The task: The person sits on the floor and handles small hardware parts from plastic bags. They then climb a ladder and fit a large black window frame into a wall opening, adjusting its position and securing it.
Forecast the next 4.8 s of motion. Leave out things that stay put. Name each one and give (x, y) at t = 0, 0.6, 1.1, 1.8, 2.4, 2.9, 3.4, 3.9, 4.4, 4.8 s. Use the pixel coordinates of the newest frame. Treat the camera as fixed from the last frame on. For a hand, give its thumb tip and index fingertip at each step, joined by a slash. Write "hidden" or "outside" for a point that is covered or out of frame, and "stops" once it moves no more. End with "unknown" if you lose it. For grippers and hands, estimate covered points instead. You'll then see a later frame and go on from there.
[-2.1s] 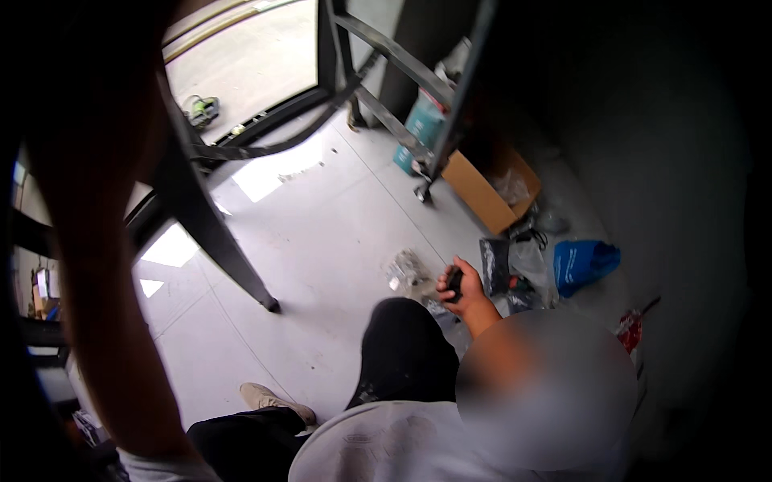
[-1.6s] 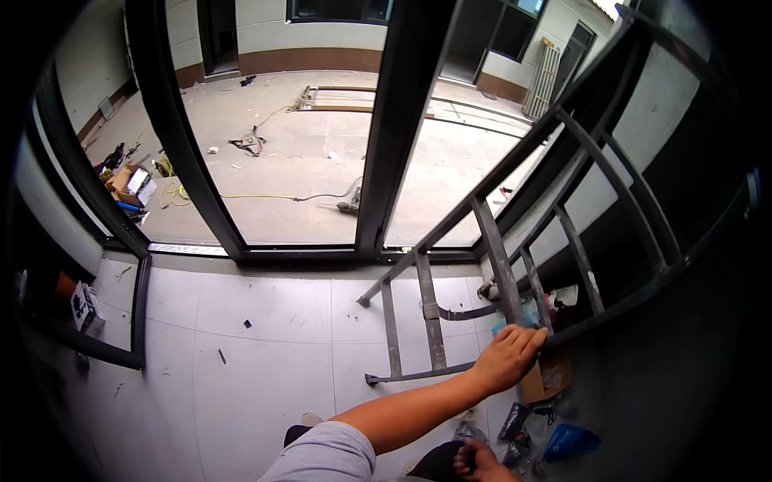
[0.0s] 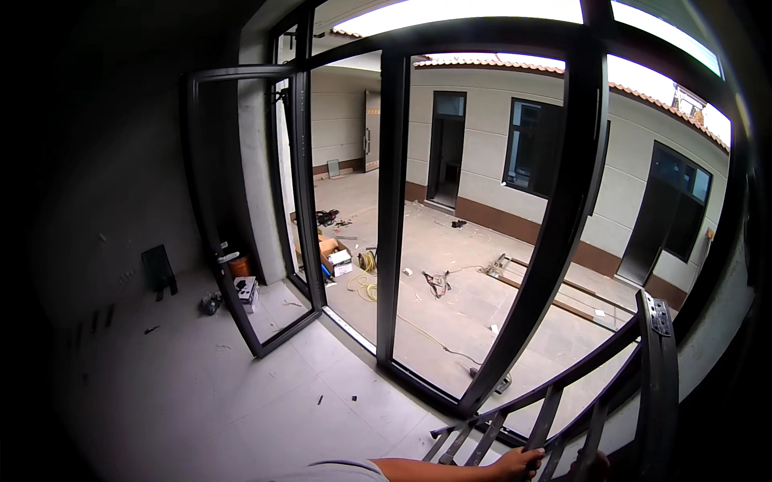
gray metal stepladder: (579, 404) (379, 347) (231, 307) (164, 292) (138, 286) (139, 288) (145, 288) (179, 270) (202, 253) (214, 235)
black framed door with lever handle: (247, 211) (247, 211) (247, 211) (247, 211) (243, 222) (252, 240) (321, 251) (337, 230) stops
left hand: (543, 449)/(537, 460) (352, 374)/(352, 392) (222, 328)/(228, 338) (154, 323)/(163, 323) (138, 300)/(139, 305) (135, 299)/(136, 306) (141, 295)/(142, 302) (170, 292)/(169, 296) (191, 272)/(190, 277) (206, 252)/(206, 257)
right hand: (592, 446)/(583, 452) (433, 352)/(424, 368) (264, 309)/(260, 322) (173, 308)/(172, 312) (218, 283)/(233, 275) (237, 293)/(247, 287) (279, 313)/(296, 314) (175, 293)/(174, 299) (191, 276)/(189, 275) (203, 259)/(202, 256)

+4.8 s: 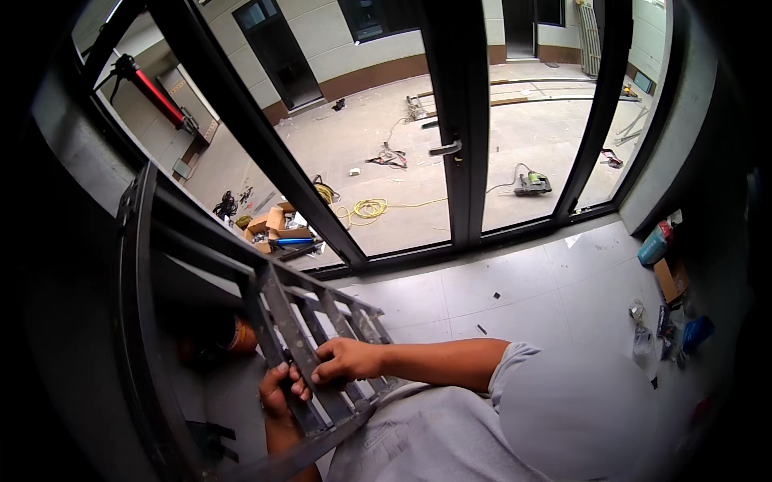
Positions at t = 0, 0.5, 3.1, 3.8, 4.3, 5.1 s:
gray metal stepladder: (259, 331) (287, 259) (387, 236) (378, 242) (381, 233) (379, 230)
left hand: (278, 366)/(290, 371) (258, 284)/(271, 282) (125, 333)/(119, 318) (184, 300)/(181, 310) (262, 299)/(264, 301) (271, 281)/(307, 276)
right hand: (316, 378)/(299, 377) (330, 289)/(333, 289) (353, 239)/(358, 246) (349, 240)/(354, 246) (347, 238)/(350, 246) (370, 230)/(371, 244)

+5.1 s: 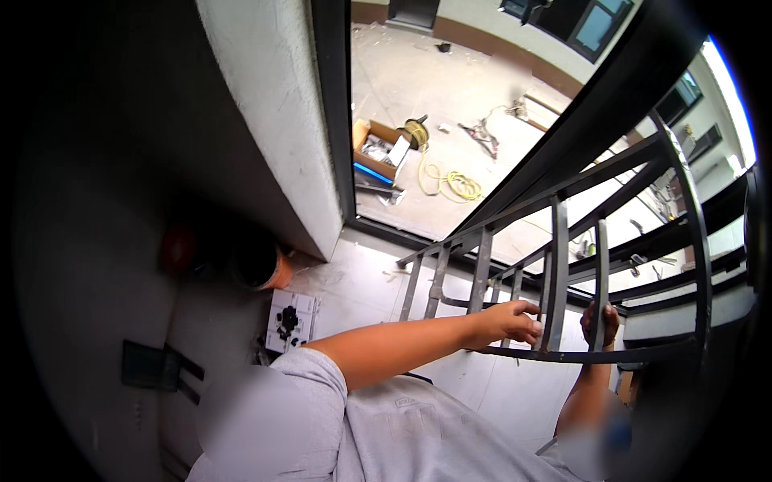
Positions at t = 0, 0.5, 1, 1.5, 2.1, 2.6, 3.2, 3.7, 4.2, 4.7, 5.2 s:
gray metal stepladder: (561, 271) (560, 266) (505, 252) (502, 225) (457, 229) (494, 262) (501, 264) stops
bunch of small black plastic spacers: hidden hidden hidden hidden (550, 372) (548, 406) (566, 353) (607, 254) (625, 124) (601, 185) (522, 208)
left hand: (538, 326)/(537, 313) (557, 332)/(534, 357) (474, 323)/(457, 347) (467, 308)/(457, 335) (280, 194)/(305, 169) (596, 181)/(541, 44) (670, 313)/(628, 139) (626, 365)/(615, 290) (586, 329)/(535, 290) (583, 370)/(515, 354) (553, 347)/(474, 343)
right hand: (610, 304)/(598, 311) (605, 299)/(593, 307) (569, 293)/(558, 296) (570, 277)/(560, 276) (553, 357)/(549, 363) (555, 389)/(550, 395) (565, 338)/(563, 345) (596, 236)/(596, 243) (637, 138)/(620, 135) (608, 209)/(597, 194) (535, 232)/(514, 226)

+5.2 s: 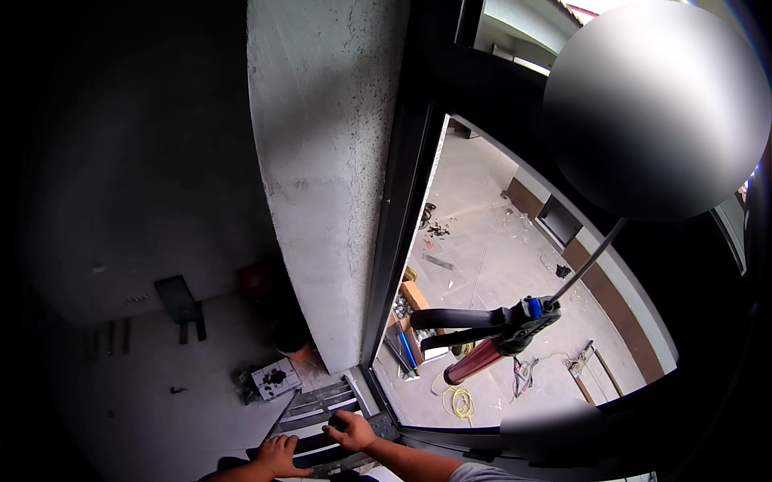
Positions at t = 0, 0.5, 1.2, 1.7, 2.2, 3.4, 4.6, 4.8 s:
red caulking gun with blue hook: (501, 343) (501, 343) (510, 348) outside outside stops
bunch of small black plastic spacers: (337, 423) (370, 423) hidden hidden hidden hidden hidden hidden
left hand: (311, 471)/(294, 438) (309, 401)/(300, 379) (490, 317)/(461, 296) outside/(504, 472) outside (661, 184)/(633, 177) (709, 295)/(670, 248) (706, 292)/(668, 248)
right hand: (324, 428)/(331, 424) (357, 425)/(364, 431) outside outside outside outside unknown

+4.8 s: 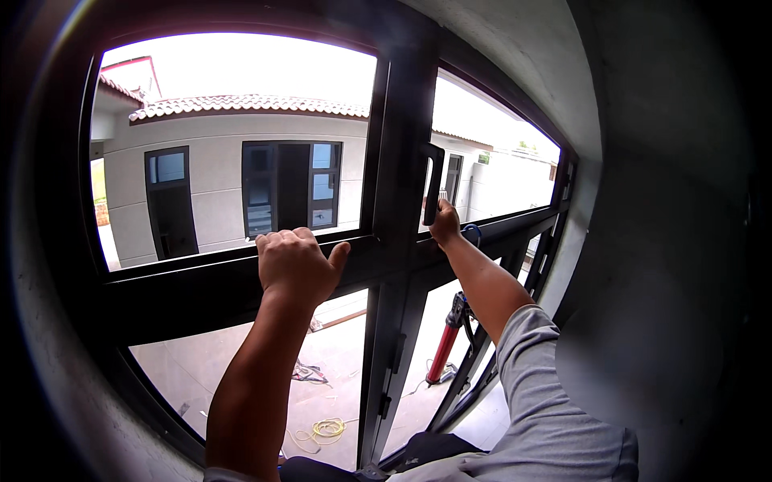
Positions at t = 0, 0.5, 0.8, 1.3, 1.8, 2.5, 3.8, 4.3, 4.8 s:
left hand: (342, 244)/(296, 252) (342, 244)/(294, 249) (343, 244)/(297, 252) (342, 244)/(297, 252) (346, 241)/(297, 248) (353, 236)/(309, 243) (352, 234)/(309, 237) unknown
right hand: (428, 198)/(426, 214) (431, 211)/(438, 221) (425, 218)/(428, 225) (418, 230)/(419, 230) (430, 225)/(433, 221) (442, 220)/(433, 216) (423, 213)/(429, 200) (463, 204)/(470, 199) outside

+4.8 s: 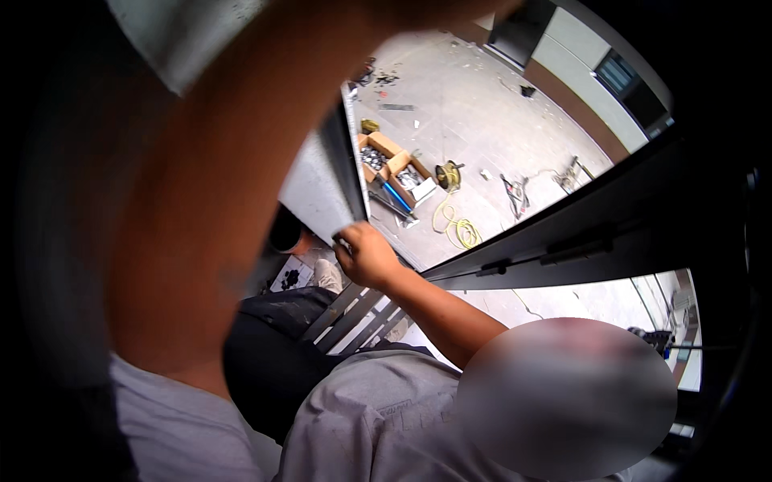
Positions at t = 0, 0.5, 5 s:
right hand: (336, 247)/(338, 240) (334, 303)/(338, 288) unknown

